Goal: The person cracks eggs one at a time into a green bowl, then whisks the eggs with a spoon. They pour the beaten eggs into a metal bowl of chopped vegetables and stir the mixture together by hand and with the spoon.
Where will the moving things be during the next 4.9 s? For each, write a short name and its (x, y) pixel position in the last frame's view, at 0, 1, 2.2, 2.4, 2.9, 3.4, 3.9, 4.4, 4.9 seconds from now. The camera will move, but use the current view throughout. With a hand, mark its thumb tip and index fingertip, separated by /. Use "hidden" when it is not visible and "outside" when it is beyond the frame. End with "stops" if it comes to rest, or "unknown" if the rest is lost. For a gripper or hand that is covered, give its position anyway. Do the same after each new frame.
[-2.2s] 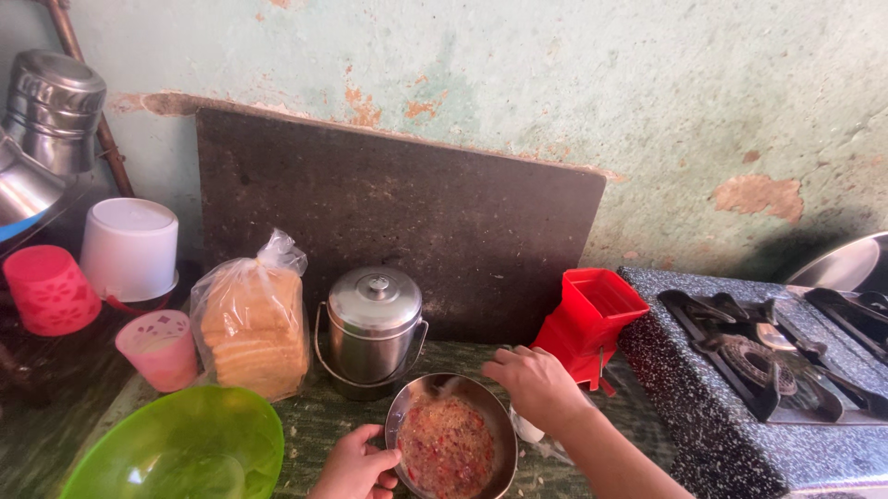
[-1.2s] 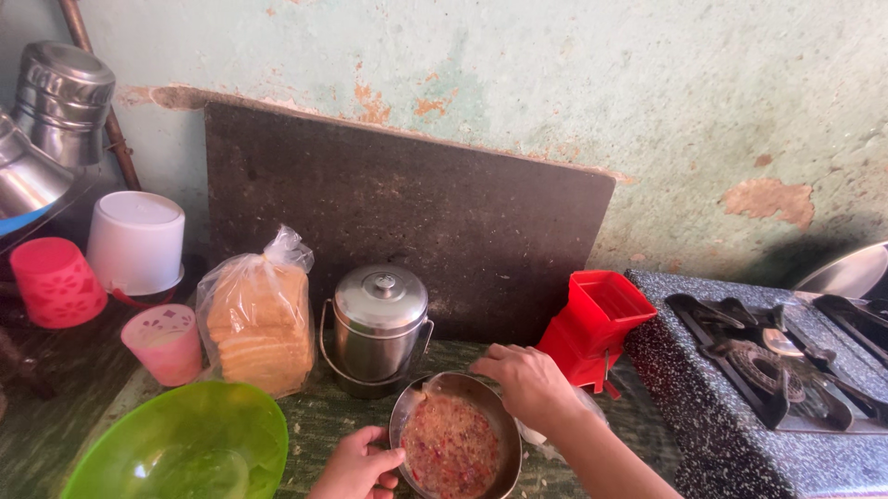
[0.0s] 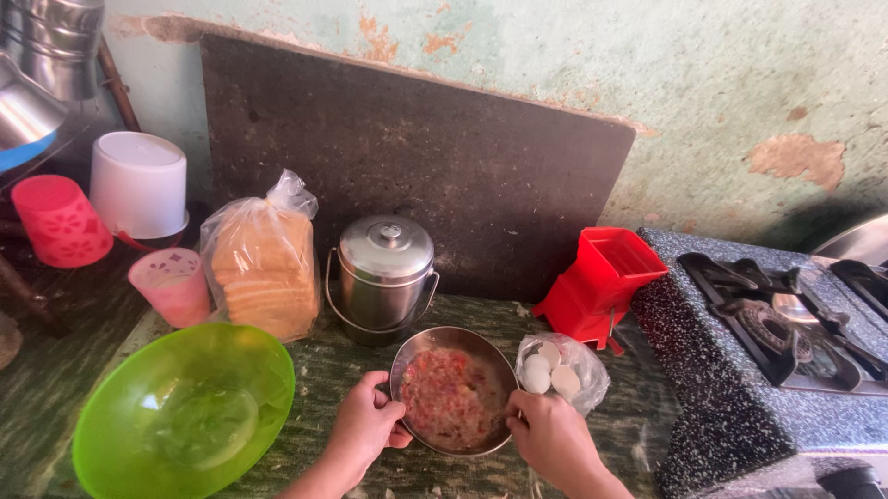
metal bowl of chopped vegetables: (455, 391) (453, 387) (455, 387) (454, 388) (457, 395) (450, 404) (444, 407) (452, 395) (450, 395)
metal spoon: (497, 408) (489, 406) (485, 379) (483, 401) (485, 389) (481, 409) (482, 422) (486, 417) (486, 432)
left hand: (403, 404)/(393, 377) (396, 381)/(384, 355) (402, 409)/(393, 363) (403, 411)/(394, 364) (419, 444)/(396, 434) (390, 415)/(387, 438) (379, 410)/(378, 441) (396, 419)/(393, 441) (420, 445)/(413, 459)
right hand: (514, 420)/(514, 412) (502, 408)/(501, 403) (512, 407)/(511, 402) (502, 412)/(501, 402) (507, 401)/(508, 397) (501, 421)/(501, 410) (500, 428)/(497, 413) (502, 425)/(499, 415) (496, 428)/(490, 417)

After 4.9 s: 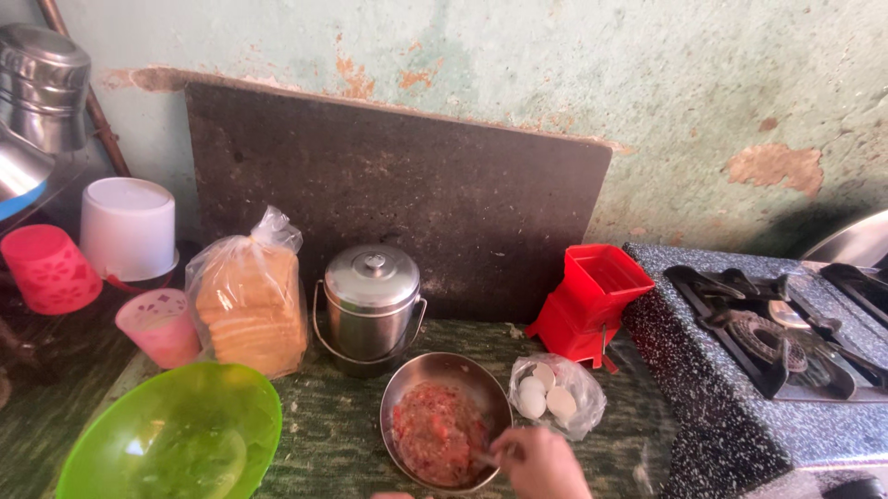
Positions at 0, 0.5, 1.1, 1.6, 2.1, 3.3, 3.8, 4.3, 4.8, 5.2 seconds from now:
green plastic bowl: (171, 442) (171, 442) (171, 442) (171, 442) (171, 442) (171, 442) (171, 442) (290, 435) (423, 379) (463, 385)
metal bowl of chopped vegetables: (447, 423) (447, 423) (443, 424) (447, 425) (444, 425) (423, 438) (456, 497) stops
metal spoon: (484, 457) (480, 458) (471, 402) (407, 413) (499, 429) (465, 424) (478, 431) (491, 435) (504, 440) (504, 440)
left hand: (420, 473)/(413, 489) (415, 460)/(405, 476) (384, 442)/(380, 422) (389, 449)/(381, 426) (389, 434)/(387, 431) (366, 427)/(355, 410) (217, 493)/outside outside/(241, 494) (354, 356)/(374, 337) (412, 340)/(409, 318)
right hand: (494, 453)/(488, 442) (494, 453)/(486, 442) (484, 415)/(487, 400) (429, 451)/(428, 436) (527, 425)/(520, 424) (499, 436)/(494, 426) (491, 416)/(500, 387) (420, 399)/(416, 371) (494, 357)/(512, 308) (456, 336)/(461, 311)

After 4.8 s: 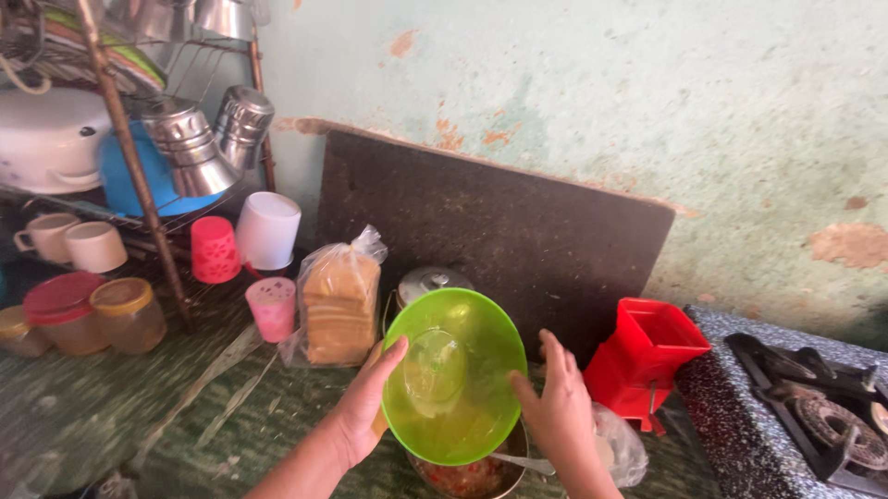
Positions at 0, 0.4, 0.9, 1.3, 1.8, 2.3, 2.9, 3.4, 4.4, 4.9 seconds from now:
green plastic bowl: (454, 376) (486, 387) (490, 368) (511, 365) (494, 374) (505, 377) (491, 385) (491, 375) stops
left hand: (401, 340)/(422, 337) (447, 336)/(452, 327) (448, 309)/(456, 303) (457, 305)/(475, 299) (470, 311)/(470, 301) (474, 320)/(474, 302) (460, 327)/(460, 314) (475, 327)/(471, 303) (453, 315)/(466, 301) (459, 317)/(465, 299)
right hand: (520, 374)/(542, 333) (495, 357)/(503, 336) (465, 407)/(455, 383) (483, 336)/(491, 317) (508, 385)/(495, 352) (486, 373)/(489, 376) (461, 413)/(460, 394) (504, 353)/(506, 337) (483, 373)/(485, 357) (482, 374)/(477, 358)

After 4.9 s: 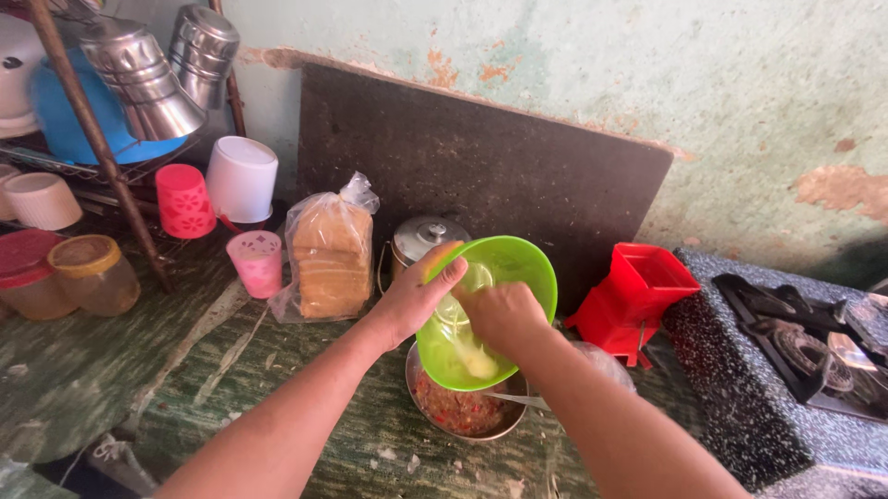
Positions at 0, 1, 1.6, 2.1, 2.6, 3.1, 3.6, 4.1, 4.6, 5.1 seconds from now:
green plastic bowl: (486, 313) (492, 300) (502, 295) (503, 294) (483, 283) (465, 253) (426, 246) (429, 275) (431, 307) (312, 343)
metal spoon: (516, 398) (516, 398) (516, 398) (516, 398) (516, 398) (516, 398) (516, 398) (516, 398) (516, 398) (495, 384)
left hand: (460, 262)/(458, 245) (491, 287)/(482, 244) (503, 314)/(498, 251) (504, 299)/(494, 245) (485, 285)/(473, 229) (403, 210)/(417, 193) (375, 231)/(373, 212) (395, 263)/(376, 237) (368, 282)/(373, 288) (256, 364)/(286, 367)
right hand: (475, 319)/(469, 304) (472, 342)/(474, 324) (494, 317)/(479, 301) (476, 354)/(474, 336) (508, 348)/(479, 310) (513, 366)/(475, 297) (534, 374)/(485, 336) (571, 402)/(518, 375) (566, 394)/(515, 364) (509, 394)/(495, 363)

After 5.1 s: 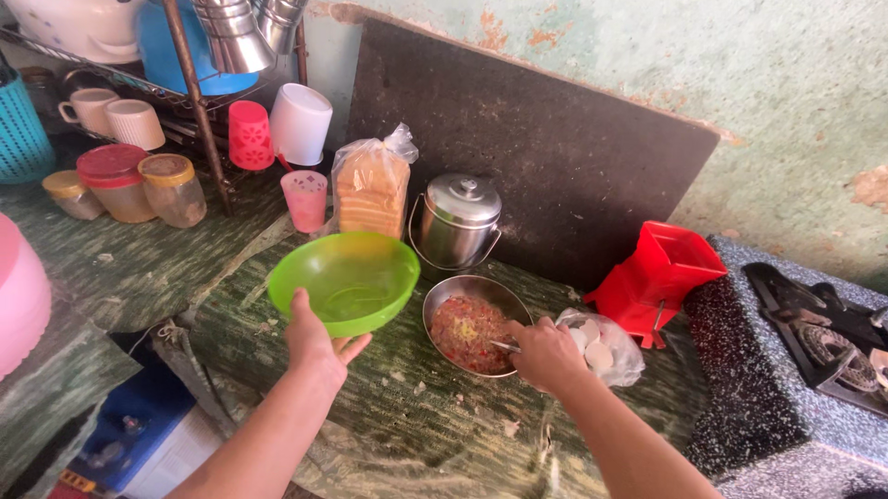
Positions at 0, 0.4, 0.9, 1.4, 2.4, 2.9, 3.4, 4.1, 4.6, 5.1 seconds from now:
green plastic bowl: (344, 283) (255, 265) stops
metal spoon: (505, 347) (503, 356) (495, 363) (507, 366) (506, 363) (513, 358) (509, 354) (513, 381) (501, 382) (497, 313)
left hand: (295, 291)/(320, 303) (360, 297)/(367, 329) (430, 339)/(429, 320) (434, 346)/(430, 325) (456, 392)/(453, 398) (458, 386)/(453, 395) (448, 383)/(443, 388) (442, 363)/(440, 374) (459, 392)/(453, 407) (434, 342)/(436, 329)
right hand: (518, 360)/(509, 331) (523, 363)/(516, 355) (520, 373)/(514, 367) (531, 383)/(522, 375) (529, 380)/(524, 371) (534, 370)/(527, 362) (529, 369)/(526, 362) (533, 392)/(530, 386) (529, 389)/(521, 386) (517, 335)/(522, 325)

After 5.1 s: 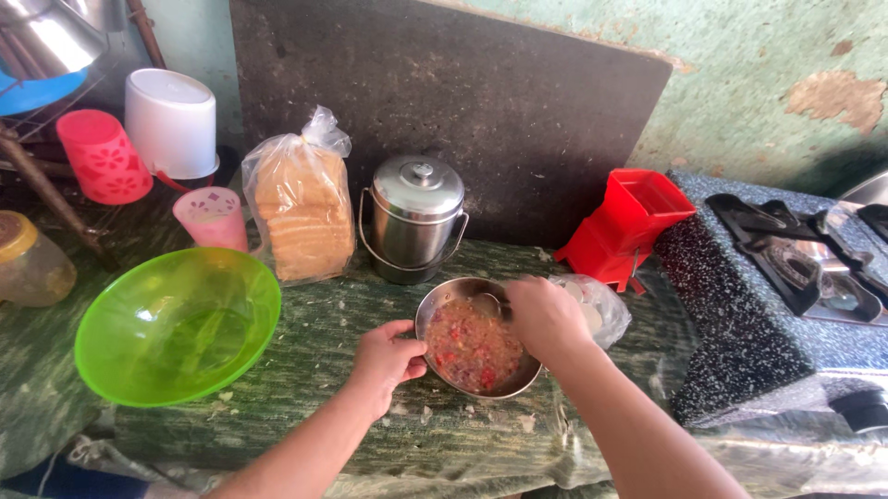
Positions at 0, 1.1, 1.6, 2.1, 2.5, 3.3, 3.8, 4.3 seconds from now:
metal bowl of chopped vegetables: (479, 338) (462, 339) (464, 338) (463, 336) stops
metal spoon: (494, 305) (512, 324) (482, 348) (505, 358) (504, 343) (505, 336) (509, 333) (503, 328)
left hand: (425, 347)/(421, 328) (408, 342)/(403, 323) (409, 351)/(400, 323) (406, 346)/(399, 321) (404, 340)/(397, 317) (400, 339)/(394, 327) (416, 349)/(404, 332) (408, 367)/(389, 341)
right hand: (516, 320)/(518, 307) (544, 328)/(539, 329) (518, 359)/(504, 355) (521, 354)/(512, 350) (535, 358)/(527, 352) (530, 350)/(522, 344) (532, 346)/(526, 341) (524, 333)/(518, 328)

